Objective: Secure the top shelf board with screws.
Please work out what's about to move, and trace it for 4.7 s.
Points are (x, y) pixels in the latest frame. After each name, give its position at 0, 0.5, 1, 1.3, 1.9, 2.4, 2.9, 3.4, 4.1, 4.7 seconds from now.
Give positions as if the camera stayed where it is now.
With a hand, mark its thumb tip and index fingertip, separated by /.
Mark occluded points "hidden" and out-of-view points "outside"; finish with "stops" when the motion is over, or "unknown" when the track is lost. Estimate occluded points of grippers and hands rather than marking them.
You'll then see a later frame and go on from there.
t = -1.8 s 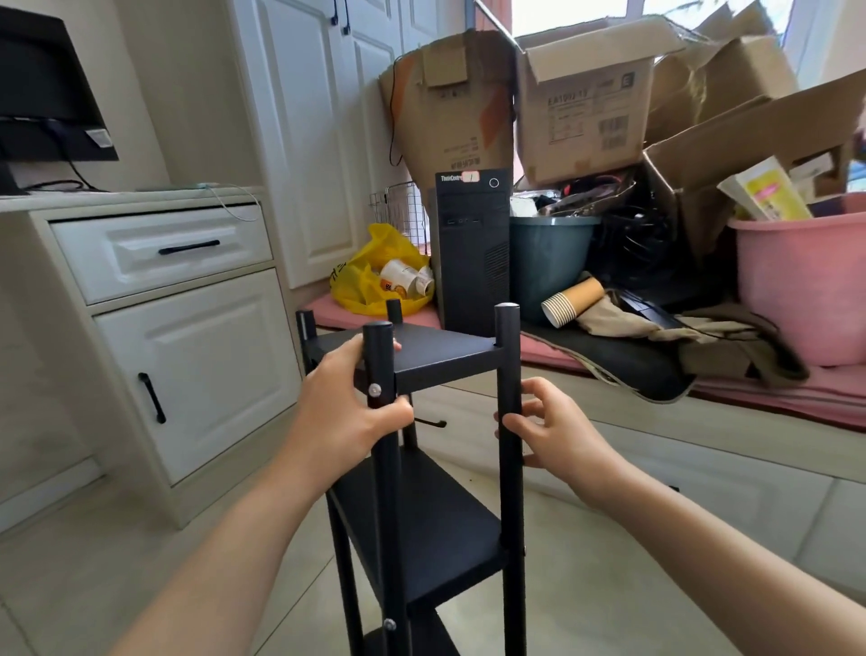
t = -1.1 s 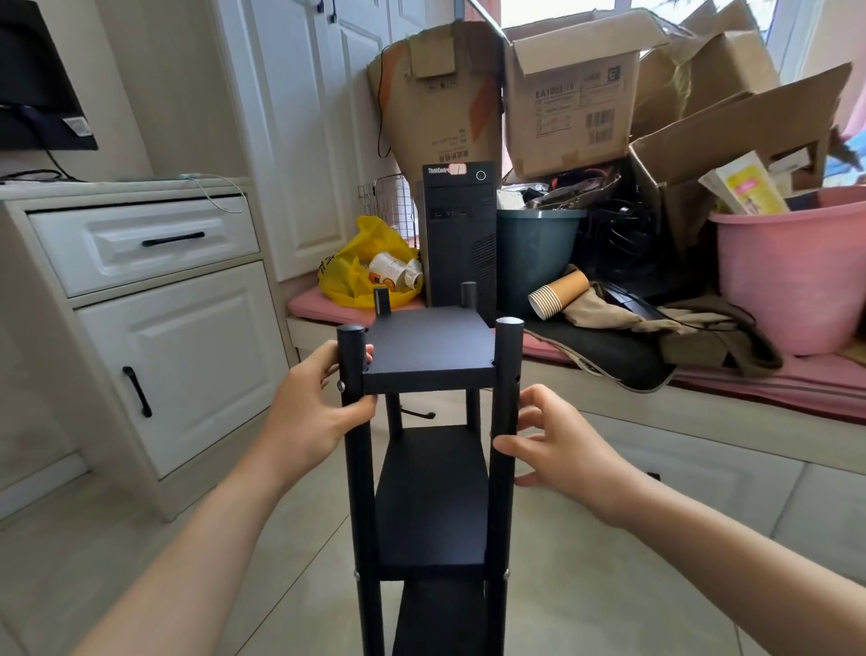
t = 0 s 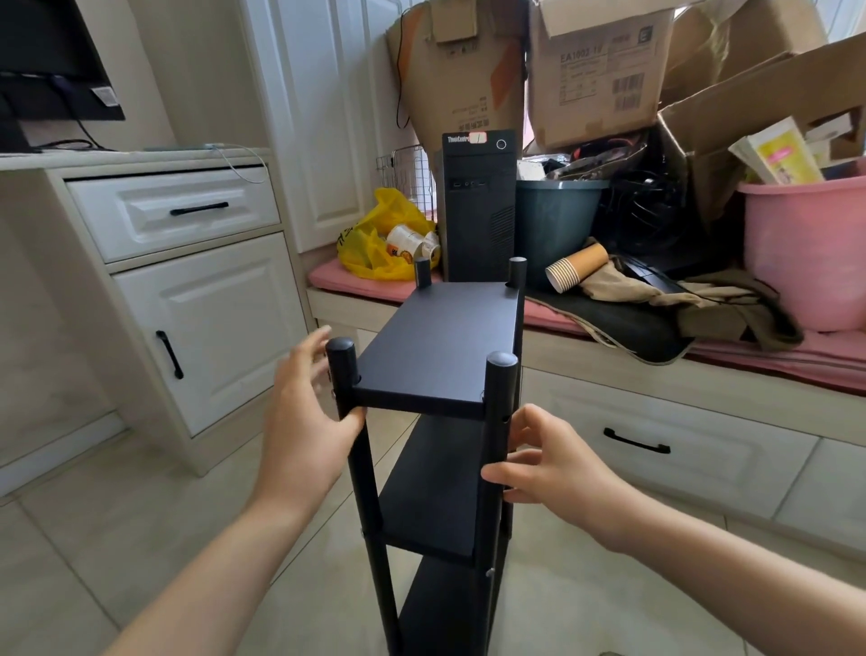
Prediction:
black three-tier shelf rack: (436, 463) (440, 470) (441, 465) (442, 465) (448, 459) (455, 449) (460, 446) (460, 442) (464, 426) (463, 426)
left hand: (370, 405)/(341, 335) (462, 409)/(468, 408) (469, 395)/(488, 399) (469, 400)/(493, 402) (473, 400)/(487, 394) (481, 399)/(499, 405) (483, 401)/(502, 411) (480, 401)/(502, 413) (477, 399)/(499, 420) (476, 400)/(494, 416)
right hand: (479, 472)/(496, 445) (479, 472)/(492, 446) (477, 471)/(490, 450) (477, 472)/(492, 453) (565, 571)/(565, 565) outside outside outside outside outside

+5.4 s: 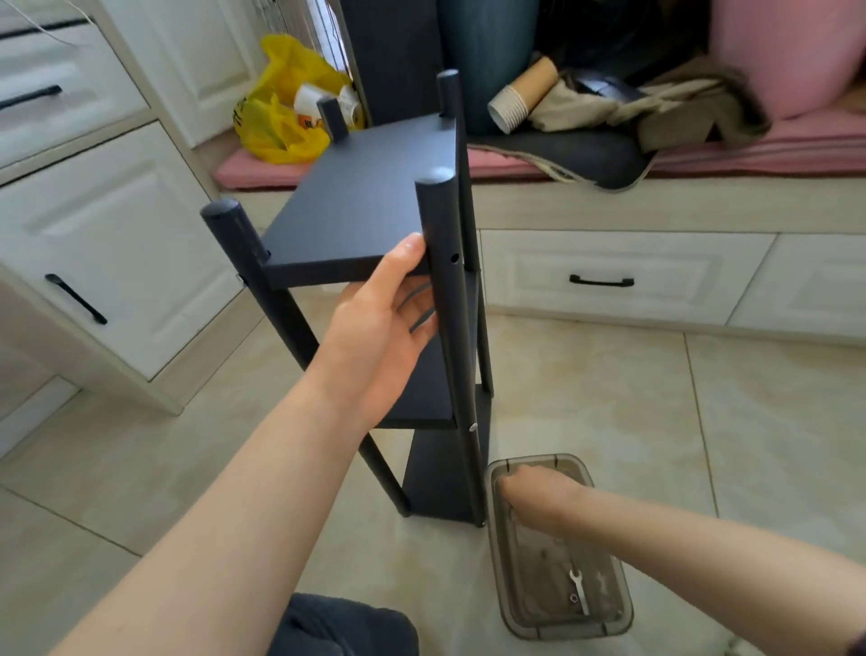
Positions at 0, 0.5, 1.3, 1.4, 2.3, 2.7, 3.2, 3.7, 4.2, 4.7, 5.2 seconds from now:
black three-tier shelf rack: (395, 308) (394, 328) (391, 321) (392, 321) (390, 324) (392, 327) (388, 328) stops
silver screw: hidden (488, 397) (470, 260) (469, 264) (458, 262) (455, 261) (453, 260) stops
left hand: (423, 242)/(445, 240) (415, 244)/(444, 238) (409, 244)/(438, 243) stops
right hand: (526, 497)/(514, 495) (507, 414)/(495, 404) (486, 283)/(489, 265) (482, 289)/(486, 269) (455, 280)/(455, 264) (457, 279)/(454, 262) (464, 265)/(452, 256) (464, 277)/(458, 269) (451, 279)/(453, 265) (450, 256)/(450, 276) (442, 258)/(452, 219)

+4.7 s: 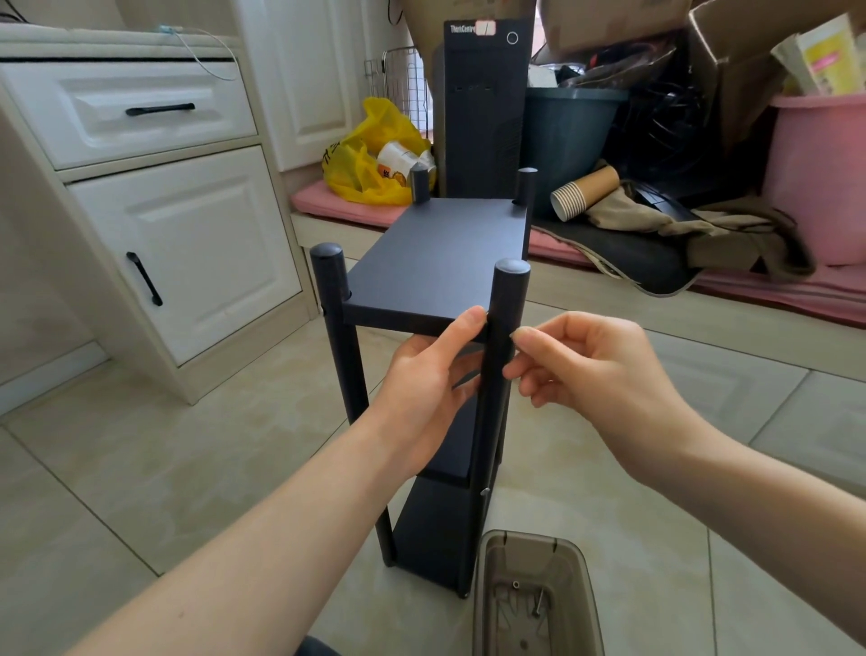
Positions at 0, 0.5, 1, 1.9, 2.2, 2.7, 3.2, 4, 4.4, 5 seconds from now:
black three-tier shelf rack: (438, 381) (439, 379) (437, 380) (438, 379) (438, 377) (442, 377) (443, 378) (437, 380) (450, 368) (461, 353)
left hand: (477, 315)/(499, 320) (478, 315)/(501, 318) (475, 311)/(499, 320) (477, 326)/(464, 366) (508, 317)/(468, 279) (523, 327)/(503, 287) (519, 329)/(502, 287) (510, 333)/(487, 309) (504, 329)/(484, 304) (501, 329)/(482, 313)
right hand: (516, 332)/(511, 349) (509, 333)/(526, 302) (511, 350)/(516, 338) (504, 340)/(491, 293) (502, 341)/(492, 297) (514, 325)/(501, 287) (501, 288)/(473, 312) (514, 305)/(489, 322) (538, 501)/(535, 511) (516, 584)/(514, 585)

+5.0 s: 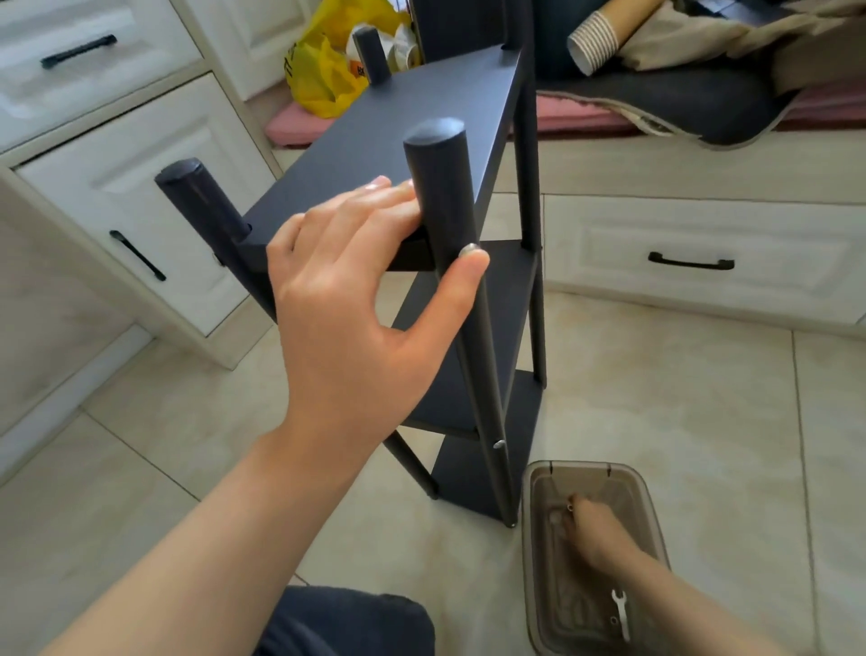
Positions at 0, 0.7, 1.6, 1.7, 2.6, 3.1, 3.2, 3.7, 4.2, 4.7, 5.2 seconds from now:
black three-tier shelf rack: (413, 287) (444, 268) (444, 281) (444, 287) (422, 336) (358, 329) (354, 334) (377, 374) (448, 401) (476, 420) (474, 418)
translucent gray plastic bin: (598, 565) (608, 547) (678, 531) stops
silver screw: (470, 250) (476, 250) (478, 248) (487, 244) hidden hidden hidden hidden (323, 470) (373, 508) (378, 524)
left hand: (461, 241)/(439, 221) (478, 234)/(454, 226) (478, 233)/(450, 233) (488, 229)/(462, 224) (484, 233)/(445, 167) (326, 170)/(314, 153) (290, 179)/(280, 168) (211, 359)/(208, 322) (319, 480)/(315, 451) (370, 509)/(365, 506) (375, 529)/(368, 514)
right hand: (566, 512)/(565, 511) (569, 525)/(560, 489) (654, 514)/(647, 502) (649, 512)/(644, 506) (477, 292)/(460, 320) (414, 240)/(404, 270) (395, 246)/(387, 272) (356, 321)/(354, 350) (405, 420)/(410, 444) (429, 447)/(438, 468) (433, 467)/(436, 483)

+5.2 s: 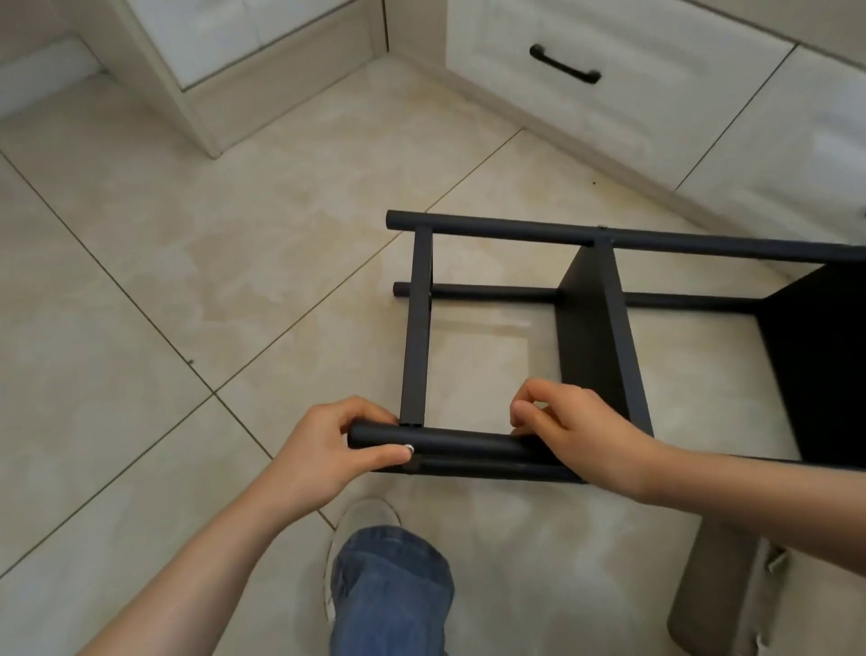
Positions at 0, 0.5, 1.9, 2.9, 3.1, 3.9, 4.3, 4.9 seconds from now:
black three-tier shelf rack: (602, 358) (583, 346) (567, 351) (574, 352) (573, 352) (576, 345) stops
left hand: (404, 454)/(397, 431) (411, 460)/(406, 396) (412, 454)/(389, 437) (419, 463)/(424, 426) (419, 461)/(421, 428) (421, 461)/(422, 424) (421, 460)/(428, 418) (421, 458)/(428, 420)
right hand: (510, 402)/(511, 425) (471, 376)/(453, 382) (420, 204)/(419, 229) (418, 207)/(418, 232) (434, 205)/(431, 225) (441, 443)/(437, 434) (409, 436)/(413, 432) (409, 436)/(413, 432)

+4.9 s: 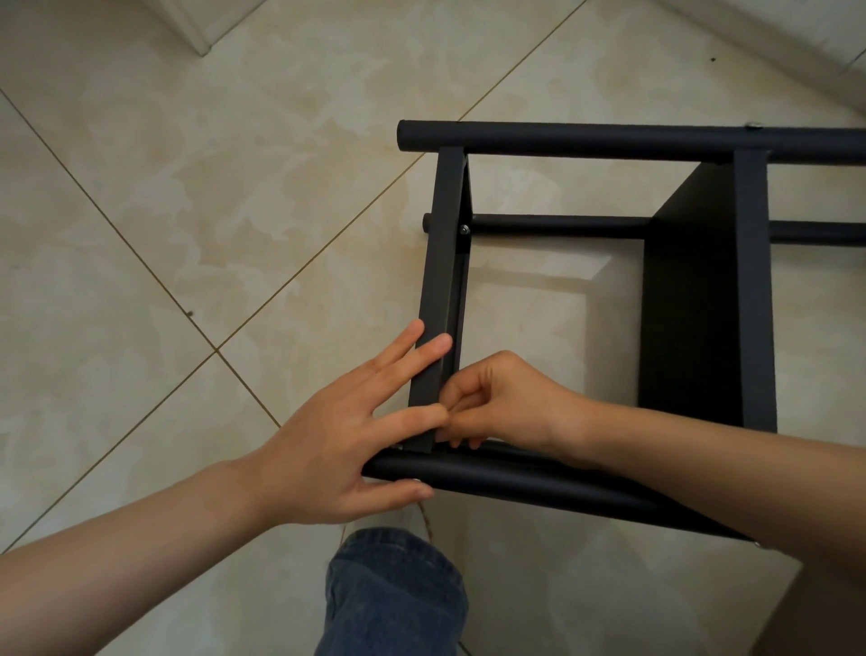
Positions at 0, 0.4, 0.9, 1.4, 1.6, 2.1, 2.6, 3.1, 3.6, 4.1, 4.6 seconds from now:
left hand: (442, 471)/(455, 412) (445, 471)/(459, 408) (442, 473)/(462, 405) (442, 473)/(460, 407) (442, 473)/(458, 409) (444, 473)/(453, 415) (444, 474)/(458, 410) (443, 473)/(461, 402) (446, 471)/(458, 401) (445, 472)/(443, 358) (447, 472)/(443, 360)
right hand: (429, 431)/(432, 434) (425, 433)/(425, 436) (426, 436)/(413, 443) (426, 439)/(415, 447) (423, 438)/(419, 452) (424, 438)/(432, 452) stops

